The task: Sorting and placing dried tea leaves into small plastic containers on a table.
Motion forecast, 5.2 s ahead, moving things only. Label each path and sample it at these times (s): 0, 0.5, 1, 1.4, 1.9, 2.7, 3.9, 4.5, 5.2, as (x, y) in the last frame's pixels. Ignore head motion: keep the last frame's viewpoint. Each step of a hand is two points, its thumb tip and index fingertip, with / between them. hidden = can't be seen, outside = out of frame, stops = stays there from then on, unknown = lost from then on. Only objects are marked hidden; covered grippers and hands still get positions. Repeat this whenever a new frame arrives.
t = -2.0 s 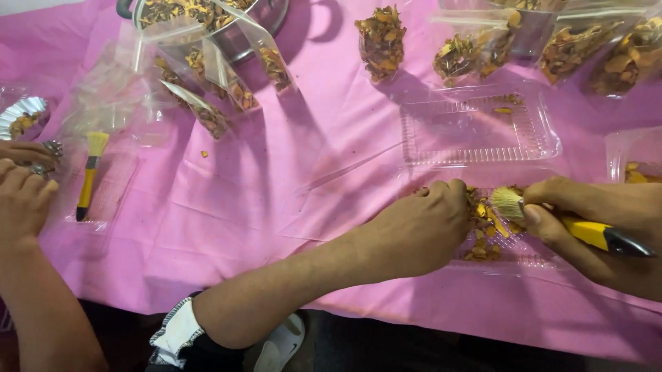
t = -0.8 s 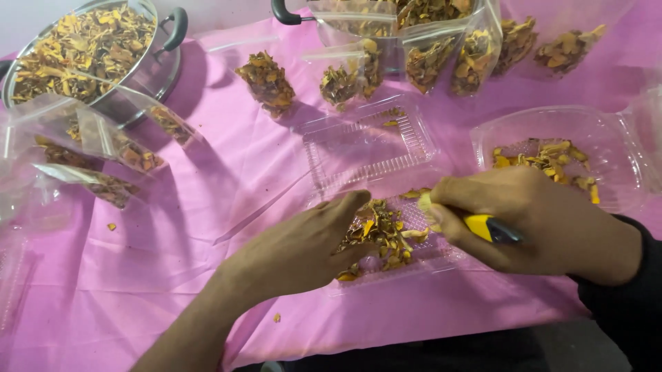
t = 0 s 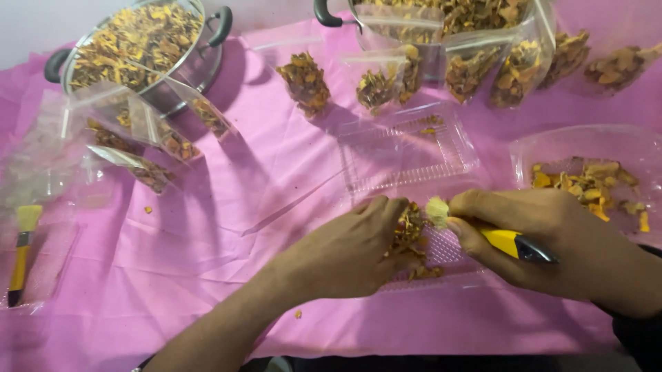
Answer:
yellow-handled paintbrush with black tip: (494, 237) (486, 237) (495, 226) (545, 221) (508, 282) (487, 293) (522, 306) (517, 311) (503, 284)
left hand: (416, 258)/(404, 231) (378, 255)/(378, 256) (387, 256)/(390, 242) (397, 205)/(384, 216) (398, 201)/(398, 213) (397, 205)/(405, 202) (442, 201)/(430, 214) (554, 170)/(575, 174) (407, 271)/(390, 259)
right hand: (457, 235)/(443, 219) (453, 234)/(446, 228) (450, 229)/(448, 232) (507, 211)/(495, 201) (489, 258)/(466, 254) (465, 272)/(455, 249) (501, 291)/(481, 276) (500, 300)/(488, 285) (489, 285)/(485, 269)

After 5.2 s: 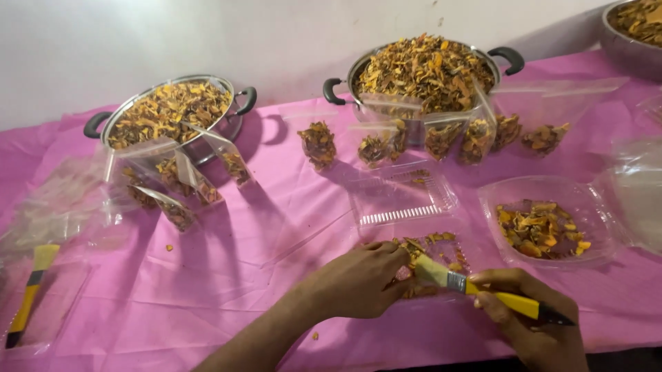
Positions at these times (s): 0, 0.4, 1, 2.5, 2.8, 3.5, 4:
yellow-handled paintbrush with black tip: (491, 295) (496, 284) (486, 284) (478, 274) (478, 272) (485, 271) (493, 266)
left hand: (415, 285)/(399, 280) (410, 281)/(403, 263) (405, 271)/(394, 268) (392, 268)/(397, 259) (400, 285)/(384, 268) (375, 276)/(379, 270) (395, 275)/(387, 272)
right hand: (480, 297)/(476, 284) (505, 286)/(489, 272) (504, 283)/(492, 275) (500, 278)/(502, 272) (505, 277)/(505, 262) (510, 273)/(510, 266) (521, 273)/(525, 265)

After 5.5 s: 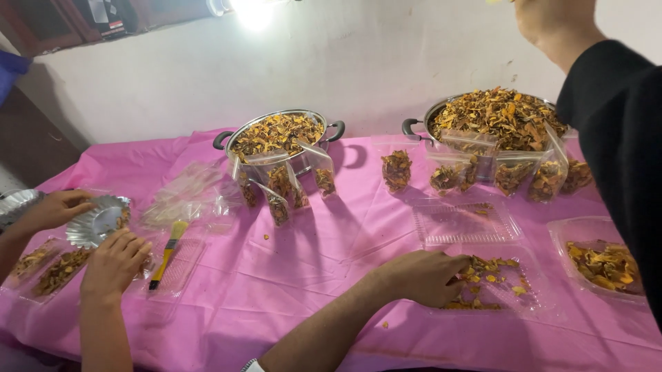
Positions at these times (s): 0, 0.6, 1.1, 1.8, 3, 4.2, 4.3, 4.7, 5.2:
yellow-handled paintbrush with black tip: hidden hidden (464, 45) (422, 167) (444, 12) hidden hidden (473, 164) (504, 338)
left hand: (459, 284)/(453, 280) (461, 284)/(454, 282) (461, 285)/(456, 281) (467, 279)/(460, 271) (461, 288)/(456, 279) (468, 295)/(452, 276) (465, 294)/(451, 277) (465, 293)/(458, 272) (470, 296)/(459, 276)
right hand: outside/(526, 0) (472, 53)/(465, 33) (454, 21)/(452, 46) (415, 154)/(408, 166) (440, 41)/(437, 42) unknown

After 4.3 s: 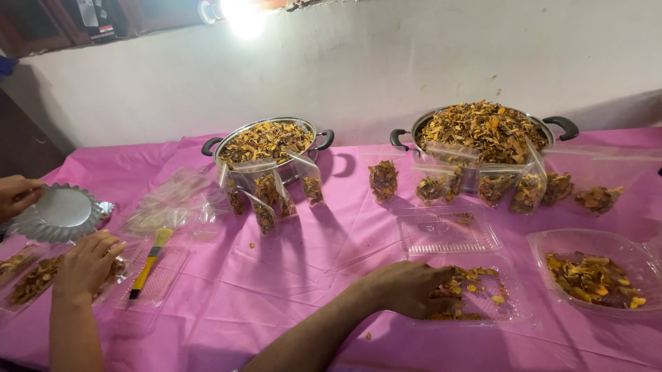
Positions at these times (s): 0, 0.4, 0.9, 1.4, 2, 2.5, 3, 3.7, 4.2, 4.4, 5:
yellow-handled paintbrush with black tip: hidden (465, 177) (496, 350) (592, 273) (518, 333) (531, 334) (544, 332) (535, 334) (579, 274) (569, 274) (601, 285)
left hand: (457, 307)/(443, 289) (457, 306)/(450, 284) (462, 308)/(451, 288) (459, 312)/(448, 282) (453, 307)/(452, 282) (454, 295)/(451, 279) (459, 299)/(458, 272) (451, 297)/(451, 290) (460, 295)/(447, 280) (453, 289)/(439, 289) (474, 293)/(481, 273)

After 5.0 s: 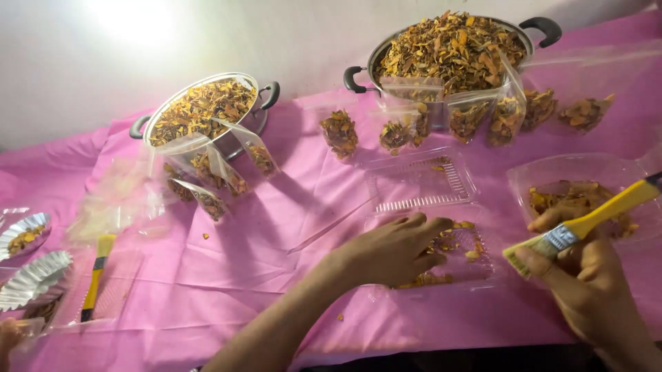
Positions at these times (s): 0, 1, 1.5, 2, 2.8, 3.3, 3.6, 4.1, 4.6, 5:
yellow-handled paintbrush with black tip: (584, 224) (569, 234) (584, 237) (536, 267) (485, 259) (540, 298) (543, 304) (553, 287) (538, 288) (548, 290)
small dried yellow-brown tea piece: hidden hidden (412, 230) (414, 219) (416, 213) hidden hidden hidden hidden hidden
left hand: (444, 254)/(452, 227) (401, 255)/(420, 251) (400, 233)/(416, 232) (412, 225)/(409, 236) (411, 212)/(416, 223) (532, 181)/(505, 195) (602, 186)/(599, 169) (409, 262)/(402, 231) (376, 283)/(388, 275) (396, 274)/(395, 274)
right hand: (523, 255)/(541, 225) (526, 253)/(529, 247) (578, 232)/(552, 227) (518, 250)/(503, 227) (477, 251)/(466, 247) (526, 287)/(514, 278) (526, 292)/(513, 283) (535, 274)/(534, 265) (523, 275)/(516, 272) (528, 278)/(524, 270)

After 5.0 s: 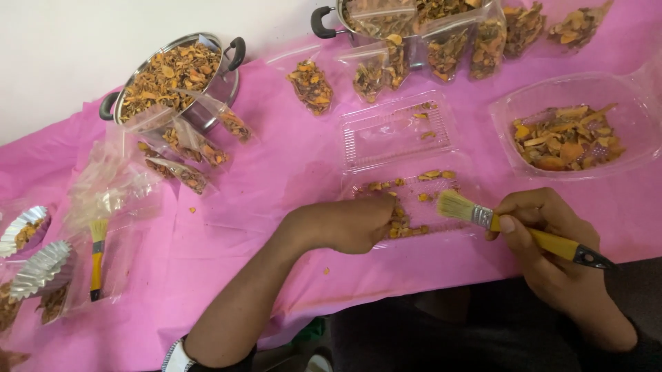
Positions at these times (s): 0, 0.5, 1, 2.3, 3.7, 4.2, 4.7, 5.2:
yellow-handled paintbrush with black tip: (522, 230) (514, 211) (442, 231) (482, 206) (493, 239) (507, 217) (419, 195) (403, 176)
small dried orange tea piece: hidden (395, 179) (389, 164) (395, 177) hidden hidden hidden hidden
left hand: (375, 230)/(373, 230) (393, 176)/(401, 181) (386, 167)/(395, 163) (399, 185)/(412, 181) (568, 101)/(578, 95) (399, 153)/(412, 145) (358, 191)/(377, 173) (348, 199)/(366, 185)
right hand: (502, 220)/(499, 213) (495, 201)/(488, 192) (433, 212)/(430, 206) (452, 200)/(443, 190) (477, 235)/(470, 229) (492, 218)/(484, 199) (411, 202)/(400, 191) (390, 186)/(389, 193)

